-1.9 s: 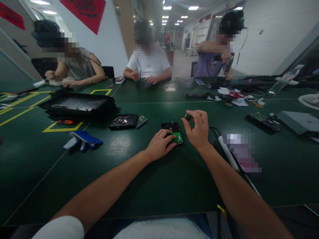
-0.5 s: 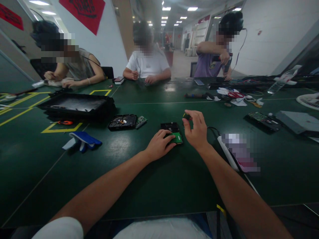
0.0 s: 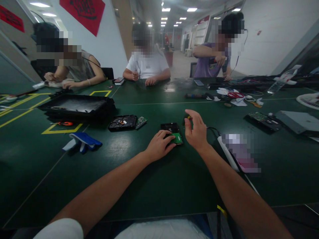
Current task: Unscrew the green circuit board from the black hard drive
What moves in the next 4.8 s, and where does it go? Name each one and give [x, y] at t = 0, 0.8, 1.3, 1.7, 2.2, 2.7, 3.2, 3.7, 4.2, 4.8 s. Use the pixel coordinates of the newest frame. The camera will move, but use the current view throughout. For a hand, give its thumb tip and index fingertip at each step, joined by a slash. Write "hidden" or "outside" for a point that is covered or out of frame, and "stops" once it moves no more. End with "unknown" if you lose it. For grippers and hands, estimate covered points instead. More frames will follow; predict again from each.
small black and yellow screwdriver: [187, 119] [186, 118] [187, 120] [186, 119] [188, 119] [185, 118] [180, 121] [179, 119] [179, 119] [183, 120]
right hand: [187, 119]/[185, 111] [184, 119]/[185, 111] [184, 120]/[184, 111] [184, 120]/[185, 111] [185, 119]/[185, 111] [187, 119]/[185, 110] [182, 114]/[178, 112] [178, 111]/[178, 112] [178, 112]/[179, 113] [178, 112]/[180, 115]

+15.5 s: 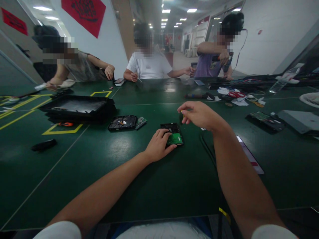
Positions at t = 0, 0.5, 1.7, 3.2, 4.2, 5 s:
right hand: [179, 113]/[178, 113] [179, 115]/[184, 116] [181, 114]/[177, 113] [179, 115]/[177, 114] [177, 115]/[180, 116] [177, 114]/[181, 115]

